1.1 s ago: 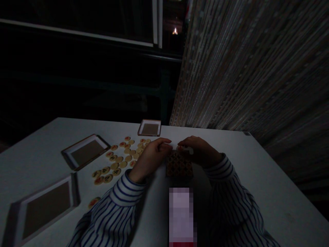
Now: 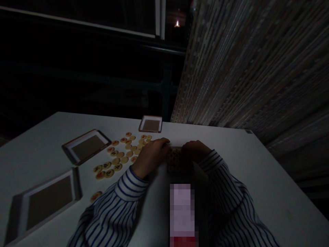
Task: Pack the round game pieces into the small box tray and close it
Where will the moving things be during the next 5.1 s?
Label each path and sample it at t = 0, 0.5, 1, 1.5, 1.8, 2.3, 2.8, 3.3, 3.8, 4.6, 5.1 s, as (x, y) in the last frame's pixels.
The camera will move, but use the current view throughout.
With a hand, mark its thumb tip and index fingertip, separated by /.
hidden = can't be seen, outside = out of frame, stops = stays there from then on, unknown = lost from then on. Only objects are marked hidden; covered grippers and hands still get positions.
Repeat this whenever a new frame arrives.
left hand: (168, 147)/(170, 143) (169, 148)/(170, 144) (169, 148)/(171, 144) (169, 148)/(171, 145) (169, 148)/(171, 145) (169, 148)/(171, 144) (169, 147)/(170, 144) (169, 146)/(169, 150) (170, 151)/(173, 152) (169, 150)/(172, 153) (165, 148)/(166, 151)
right hand: (184, 154)/(185, 153) (184, 155)/(184, 155) (185, 153)/(184, 153) (184, 155)/(184, 155) (185, 155)/(185, 156) (185, 155)/(184, 156) (190, 147)/(187, 147) (187, 143)/(183, 141) (188, 144)/(186, 144) (187, 143)/(184, 141) (187, 143)/(185, 143)

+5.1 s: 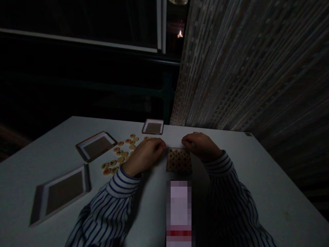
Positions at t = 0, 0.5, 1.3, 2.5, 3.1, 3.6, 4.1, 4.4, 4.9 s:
round wooden game piece with red character: (107, 172) hidden hidden hidden hidden (105, 170) (122, 163) (134, 160) (150, 153)
left hand: (164, 146)/(165, 149) (135, 153)/(137, 154) (87, 184)/(94, 176) (103, 176)/(106, 175) (103, 175)/(106, 174) (107, 172)/(111, 164) (126, 164)/(127, 158) (138, 161)/(136, 156) (155, 154)/(153, 151)
right hand: (184, 142)/(182, 143) (181, 143)/(179, 143) (141, 157)/(142, 156) (114, 169)/(118, 169) (116, 168)/(120, 168) (127, 161)/(125, 159) (141, 157)/(138, 153) (152, 153)/(149, 148) (166, 147)/(162, 142)

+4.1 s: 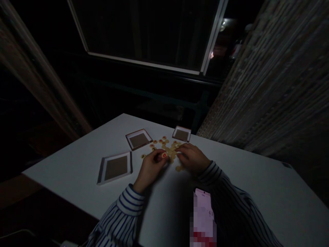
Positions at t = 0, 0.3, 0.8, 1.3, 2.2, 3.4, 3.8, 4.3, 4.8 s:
round wooden game piece with red character: (164, 155) (173, 155) (187, 153) (196, 149) (207, 145) (204, 145) (206, 147) hidden hidden
left hand: (168, 157)/(166, 153) (177, 157)/(174, 153) (191, 155)/(188, 152) (200, 150)/(197, 148) (209, 143)/(208, 142) (204, 144)/(204, 144) (202, 145)/(202, 144) (198, 144)/(197, 142) (198, 146)/(198, 146)
right hand: (178, 155)/(175, 151) (188, 154)/(184, 150) (201, 151)/(197, 147) (209, 151)/(205, 147) (213, 149)/(209, 146) (206, 148)/(203, 145) (206, 148)/(204, 148) (206, 157)/(205, 156) (203, 161)/(205, 162)

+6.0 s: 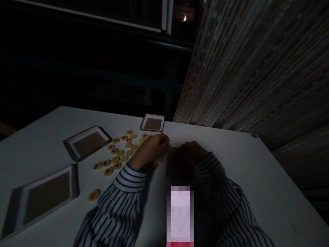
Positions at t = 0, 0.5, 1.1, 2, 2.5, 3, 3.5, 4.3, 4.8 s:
right hand: (180, 154)/(181, 155) (179, 154)/(180, 155) (179, 154)/(179, 155) (179, 155)/(179, 155) (179, 155)/(181, 156) (186, 152)/(183, 151) (187, 151)/(184, 150) (187, 149)/(185, 149) (188, 148)/(187, 148)

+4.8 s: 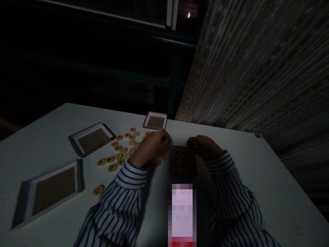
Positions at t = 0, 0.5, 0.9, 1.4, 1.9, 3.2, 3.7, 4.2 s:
left hand: (169, 139)/(170, 142) (168, 136)/(168, 140) (171, 138)/(173, 140) (165, 166)/(167, 166) (150, 197)/(153, 195) (131, 148)/(135, 145) (131, 149)/(136, 147) (134, 151)/(139, 148)
right hand: (191, 147)/(189, 146) (190, 146)/(189, 145) (190, 143)/(189, 143) (189, 145)/(187, 148) (173, 161)/(174, 162) (154, 144)/(151, 141) (147, 144)/(147, 143) (148, 143)/(146, 141)

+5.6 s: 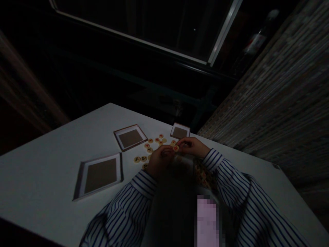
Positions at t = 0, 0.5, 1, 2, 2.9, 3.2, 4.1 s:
round wooden game piece with red character: (176, 148) (176, 150) (172, 149) (174, 152) (196, 147) (204, 150) (204, 152)
left hand: (176, 153)/(173, 149) (175, 152)/(173, 149) (174, 150)/(172, 147) (177, 153)/(174, 150) (201, 148)/(196, 143) (207, 150)/(207, 148) (206, 150)/(205, 150)
right hand: (178, 151)/(176, 147) (178, 152)/(176, 148) (185, 147)/(181, 144) (202, 156)/(198, 152) (214, 155)/(209, 150) (218, 153)/(213, 148) (206, 155)/(202, 151)

